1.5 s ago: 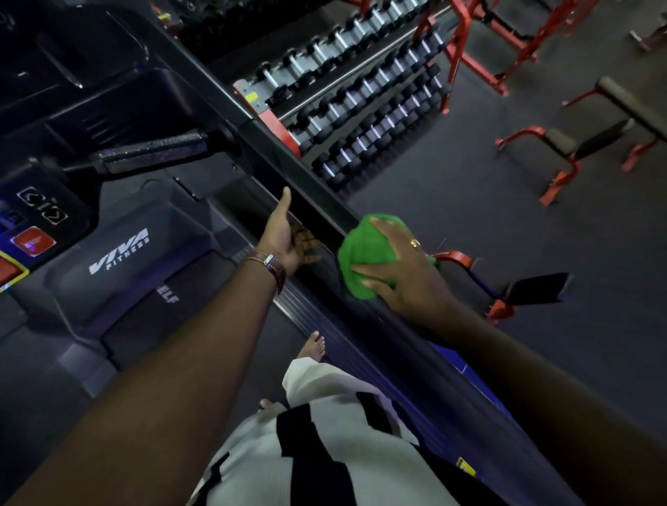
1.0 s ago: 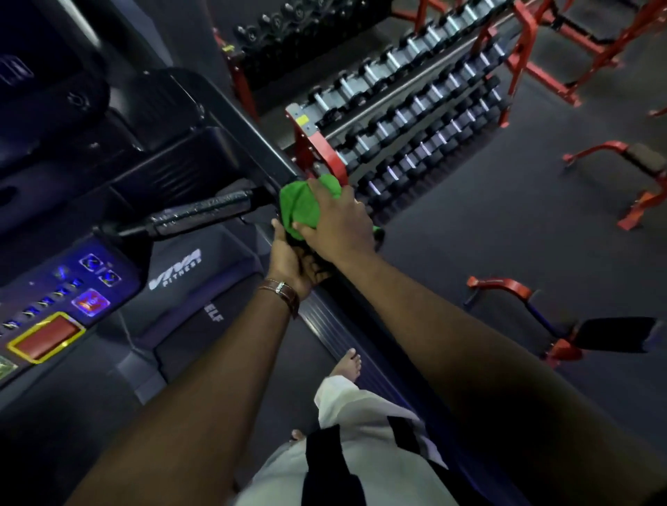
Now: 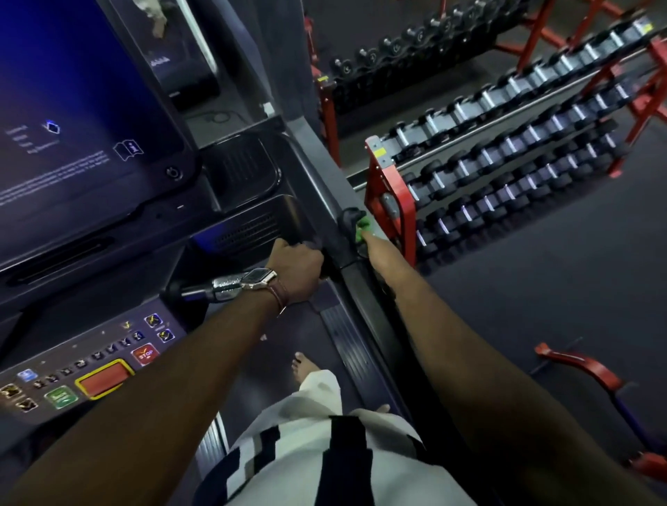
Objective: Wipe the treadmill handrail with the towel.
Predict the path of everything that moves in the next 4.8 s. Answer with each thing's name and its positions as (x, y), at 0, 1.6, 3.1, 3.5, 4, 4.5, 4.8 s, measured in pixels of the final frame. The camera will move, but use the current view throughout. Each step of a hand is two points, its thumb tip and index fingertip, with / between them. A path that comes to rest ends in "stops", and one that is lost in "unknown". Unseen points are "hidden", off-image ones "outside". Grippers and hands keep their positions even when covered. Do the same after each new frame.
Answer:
green and gray towel: (356, 226) (367, 343) (250, 285) (259, 278) (280, 265) (277, 267) (268, 260)
left hand: (323, 270)/(313, 264) (324, 268)/(313, 265) (205, 300)/(214, 285) (196, 298)/(215, 285) (202, 294)/(210, 242) (197, 301)/(198, 246) (199, 314)/(188, 233)
right hand: (357, 238)/(351, 246) (382, 286)/(378, 300) (260, 309)/(249, 268) (275, 282)/(262, 268) (226, 297)/(229, 272) (231, 304)/(230, 277) (211, 310)/(215, 285)

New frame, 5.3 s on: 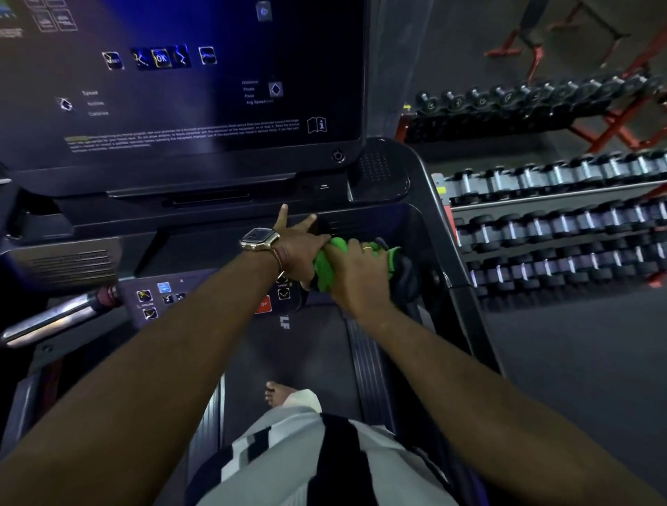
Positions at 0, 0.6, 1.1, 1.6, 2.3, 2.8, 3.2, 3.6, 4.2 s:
green and gray towel: (365, 266) (375, 274) (377, 277) (369, 272) (387, 230) (424, 209) (418, 199) (416, 206) (357, 256)
left hand: (309, 286)/(325, 240) (311, 270)/(317, 261) (312, 268)/(314, 262) (311, 269)/(315, 262) (331, 262)/(332, 252) (339, 260)/(321, 256) (357, 274)/(344, 260) (356, 274)/(343, 259) (327, 260)/(332, 247)
right hand: (338, 284)/(340, 257) (392, 292)/(378, 262) (400, 292)/(378, 261) (349, 278)/(345, 266) (382, 251)/(387, 216) (418, 217)/(440, 196) (425, 200)/(439, 192) (410, 219)/(426, 185) (344, 279)/(345, 269)

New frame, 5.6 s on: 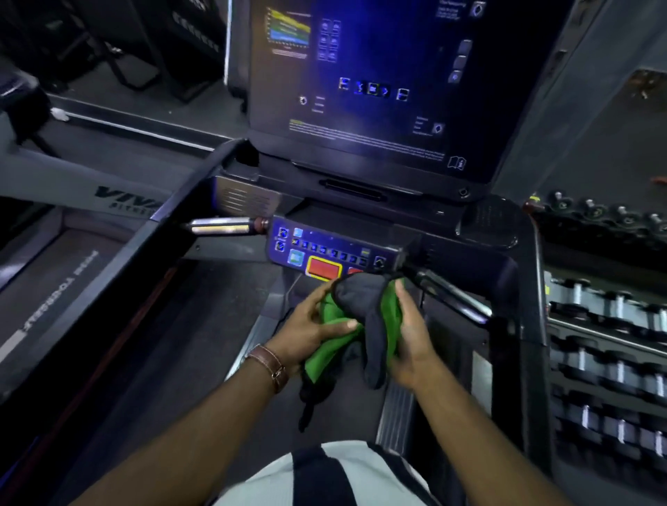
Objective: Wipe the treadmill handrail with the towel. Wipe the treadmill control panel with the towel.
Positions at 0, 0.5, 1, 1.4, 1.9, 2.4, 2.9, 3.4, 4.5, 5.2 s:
green and gray towel: (356, 323) (253, 376) (255, 361) (255, 357) (264, 354) (284, 337) (264, 338) (246, 342) (17, 409) outside
left hand: (345, 326)/(341, 290) (237, 324)/(255, 343) (213, 364)/(242, 344) (185, 363)/(185, 353) (249, 386)/(263, 352) (276, 377)/(284, 365) (221, 311)/(233, 307) (229, 337)/(237, 327) (60, 434)/outside outside
right hand: (380, 286)/(345, 295) (264, 352)/(261, 332) (279, 304)/(272, 312) (299, 339)/(304, 294) (242, 313)/(216, 295) (240, 292)/(222, 276) (295, 392)/(291, 386) (228, 361)/(272, 289) (48, 429)/outside outside

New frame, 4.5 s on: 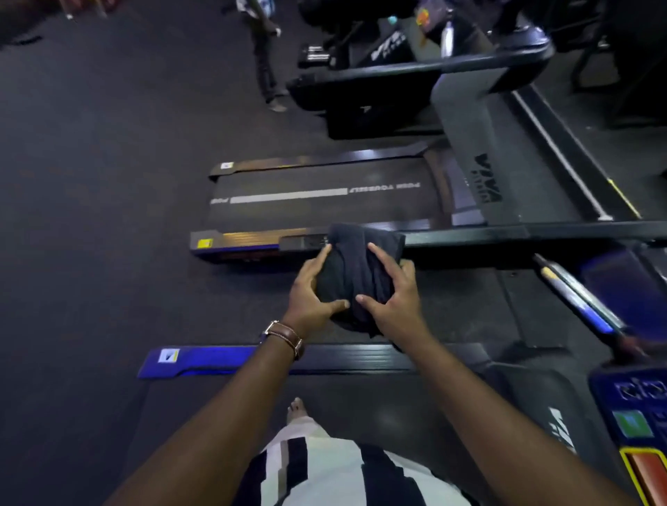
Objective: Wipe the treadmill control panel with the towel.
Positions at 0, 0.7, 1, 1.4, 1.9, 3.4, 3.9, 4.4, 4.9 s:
green and gray towel: (357, 273) (301, 245) (314, 258) (342, 253) (300, 233) (305, 249) (307, 250) (309, 250) (352, 247)
left hand: (352, 308)/(336, 250) (279, 245)/(288, 245) (283, 247)/(285, 246) (280, 247)/(284, 247) (273, 250)/(287, 248) (268, 244)/(256, 252) (281, 233)/(279, 225) (282, 240)/(284, 241) (279, 233)/(292, 235)
right hand: (355, 302)/(368, 250) (298, 237)/(313, 233) (292, 229)/(299, 232) (308, 230)/(317, 240) (302, 257)/(286, 238) (280, 250)/(279, 253) unknown

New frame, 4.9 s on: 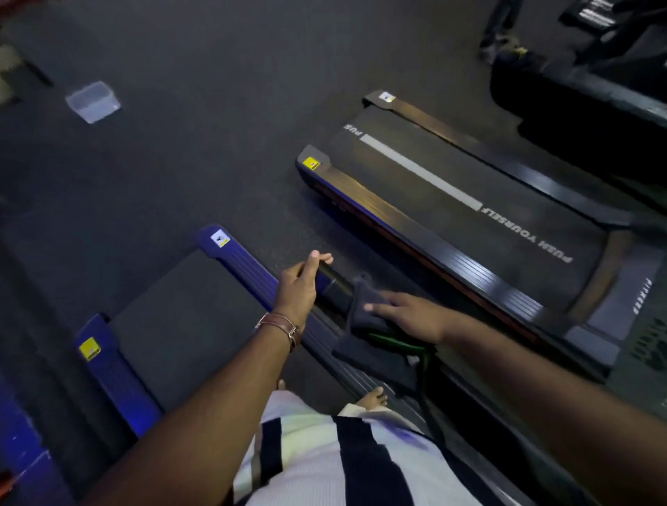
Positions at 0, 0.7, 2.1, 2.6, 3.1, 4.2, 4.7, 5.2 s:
green and gray towel: (381, 336) (384, 355) (385, 371) (381, 381) (377, 390) (412, 358) (405, 348) (501, 422)
left hand: (319, 253)/(335, 261) (348, 275)/(330, 283) (446, 354)/(418, 340) (445, 361)/(415, 346) (447, 364)/(438, 343) (461, 303)/(441, 310) (452, 288)/(439, 288) (480, 391)/(467, 401)
right hand: (359, 303)/(361, 314) (374, 320)/(394, 313) (410, 365)/(414, 402) unknown

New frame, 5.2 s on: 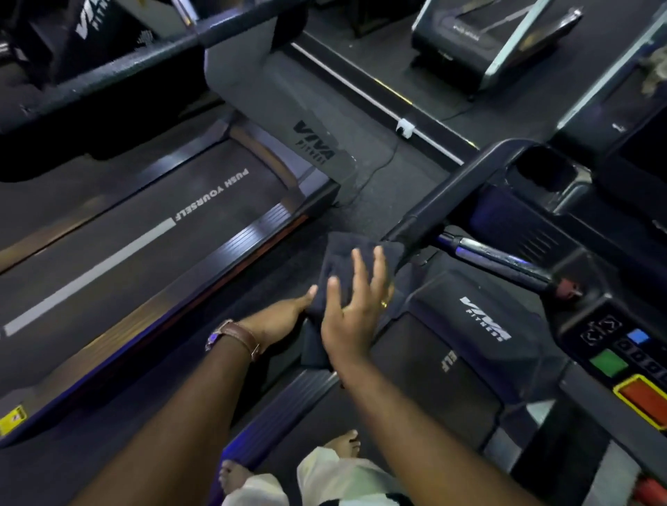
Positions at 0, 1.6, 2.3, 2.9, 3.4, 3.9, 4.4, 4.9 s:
green and gray towel: (344, 282) (370, 351) (386, 284) (374, 289) (365, 294) (385, 266) (373, 299) (344, 342)
left hand: (320, 291)/(329, 301) (364, 263)/(337, 293) (320, 271)/(318, 276) (323, 277)/(314, 285) (321, 279)/(313, 287) (347, 270)/(344, 290) (401, 245)/(372, 255) (402, 240)/(371, 259)
right hand: (344, 278)/(364, 257) (382, 309)/(362, 313) (344, 247)/(357, 246) unknown

